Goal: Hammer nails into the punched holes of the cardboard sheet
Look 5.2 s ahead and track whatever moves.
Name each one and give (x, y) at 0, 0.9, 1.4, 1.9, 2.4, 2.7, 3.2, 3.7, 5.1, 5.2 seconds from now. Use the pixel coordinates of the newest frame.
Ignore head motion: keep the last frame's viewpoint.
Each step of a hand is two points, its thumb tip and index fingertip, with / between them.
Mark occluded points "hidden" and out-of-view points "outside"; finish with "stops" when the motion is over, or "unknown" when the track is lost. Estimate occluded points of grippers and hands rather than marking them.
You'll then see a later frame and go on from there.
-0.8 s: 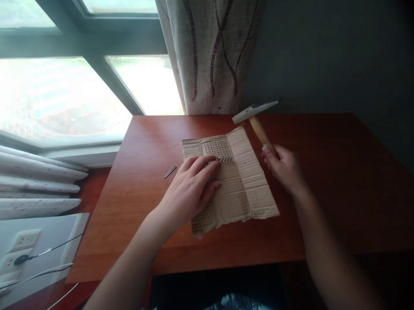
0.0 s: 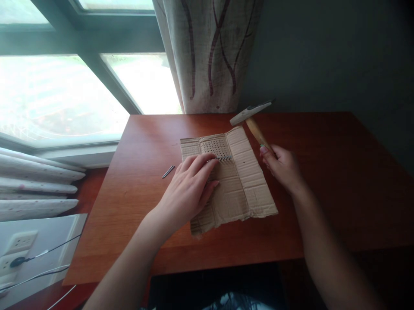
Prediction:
hammer with wooden handle: (259, 135) (258, 139) (263, 134) (263, 135) (263, 135) (263, 135) (262, 136) (261, 136) (336, 130) (337, 131)
left hand: (217, 181)/(223, 164) (213, 160)/(215, 159) (214, 160)/(216, 162) (215, 161)/(215, 162) (215, 162)/(214, 163) (216, 162)/(216, 159) (215, 166)/(219, 167) (216, 167)/(219, 168) (166, 170)/(165, 174) (165, 170)/(165, 174)
right hand: (261, 150)/(262, 158) (261, 150)/(263, 161) (258, 153)/(263, 162) (262, 151)/(266, 163) (263, 151)/(266, 163) (263, 151)/(267, 164) (263, 150)/(266, 164) (263, 151)/(265, 163) (294, 144)/(295, 163) (293, 144)/(294, 163)

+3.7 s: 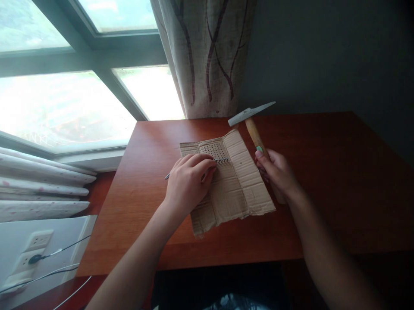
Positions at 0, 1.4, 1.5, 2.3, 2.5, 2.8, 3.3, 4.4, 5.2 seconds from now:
hammer with wooden handle: (256, 138) (325, 130) (326, 131) (324, 131) stops
small steel nail: (167, 176) (171, 172) (171, 171) (158, 163) (177, 155) (205, 158) stops
left hand: (213, 167)/(216, 168) (168, 172)/(168, 176) (168, 171)/(168, 176) (165, 162)/(164, 160) (181, 159)/(178, 155) (207, 160)/(206, 158) stops
right hand: (258, 152)/(261, 164) (286, 144)/(290, 163) (285, 145)/(289, 163) (285, 146)/(288, 164) stops

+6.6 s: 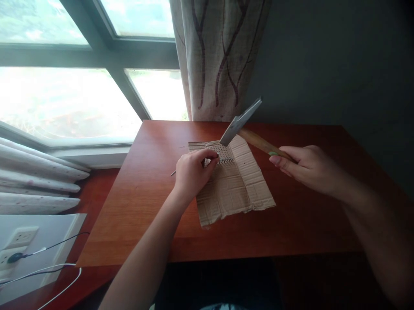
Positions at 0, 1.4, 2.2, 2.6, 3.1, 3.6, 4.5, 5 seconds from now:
hammer with wooden handle: (259, 143) (256, 148) (247, 153) (246, 154) (247, 151) (247, 151) (311, 98) (309, 129)
left hand: (216, 159)/(216, 159) (215, 169)/(216, 163) (221, 182)/(222, 173) (221, 182)/(222, 174) (222, 182)/(222, 174) (222, 182)/(222, 173) (216, 177)/(216, 165) (173, 170)/(173, 169)
right hand: (269, 158)/(289, 171) (267, 163)/(289, 174) (260, 167)/(282, 177) (257, 169)/(276, 178) (259, 166)/(279, 176) (259, 165)/(279, 175) (286, 119)/(283, 142) (282, 132)/(281, 152)

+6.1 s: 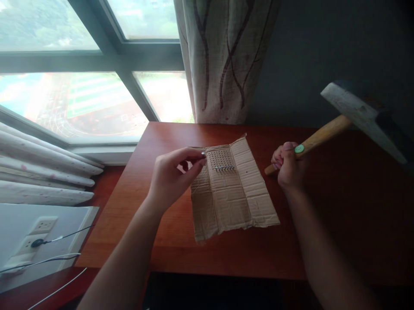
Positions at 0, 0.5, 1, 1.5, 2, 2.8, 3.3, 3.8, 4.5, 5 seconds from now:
hammer with wooden handle: (322, 136) (330, 136) (327, 137) stops
small steel nail: (202, 157) (212, 164) (212, 164) stops
left hand: (203, 162)/(201, 159) (212, 166)/(212, 165) (212, 166)/(212, 166) stops

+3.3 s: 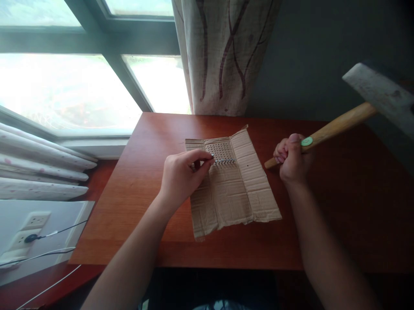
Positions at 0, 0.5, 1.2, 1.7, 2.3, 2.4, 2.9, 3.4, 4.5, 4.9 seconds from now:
hammer with wooden handle: (334, 127) (335, 128) (334, 127) (333, 128) (310, 117) (293, 115) (263, 151) (251, 154) (249, 157) (257, 152)
left hand: (211, 160)/(211, 161) (211, 161)/(211, 161) (212, 161)/(211, 162) (211, 161)/(211, 162) (211, 163)/(211, 164) (211, 162)/(211, 164) (211, 164)/(213, 163) (211, 163)/(213, 163) (210, 164)/(213, 164) (217, 171)/(216, 158)
right hand: (294, 133)/(291, 154) (295, 134)/(291, 154) (295, 134)/(290, 155) (295, 134)/(290, 155) (284, 137)/(286, 151) (283, 141)/(286, 151) (282, 170)/(302, 182) (275, 169)/(295, 182) (269, 173)/(291, 186) (277, 171)/(298, 185)

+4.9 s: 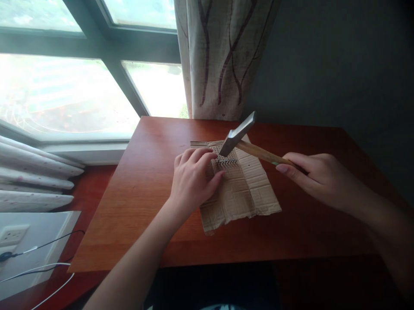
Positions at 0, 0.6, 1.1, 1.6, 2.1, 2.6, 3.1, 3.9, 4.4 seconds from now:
hammer with wooden handle: (257, 152) (249, 157) (250, 156) (247, 159) (253, 157) (254, 158) (265, 157) (249, 158) (255, 160)
right hand: (276, 167)/(294, 179) (267, 171)/(287, 182) (266, 170)/(285, 182) (266, 171)/(282, 182) (271, 171)/(289, 182) (273, 170)/(291, 182) (281, 171)/(295, 181) (266, 171)/(283, 183) (274, 173)/(289, 184)

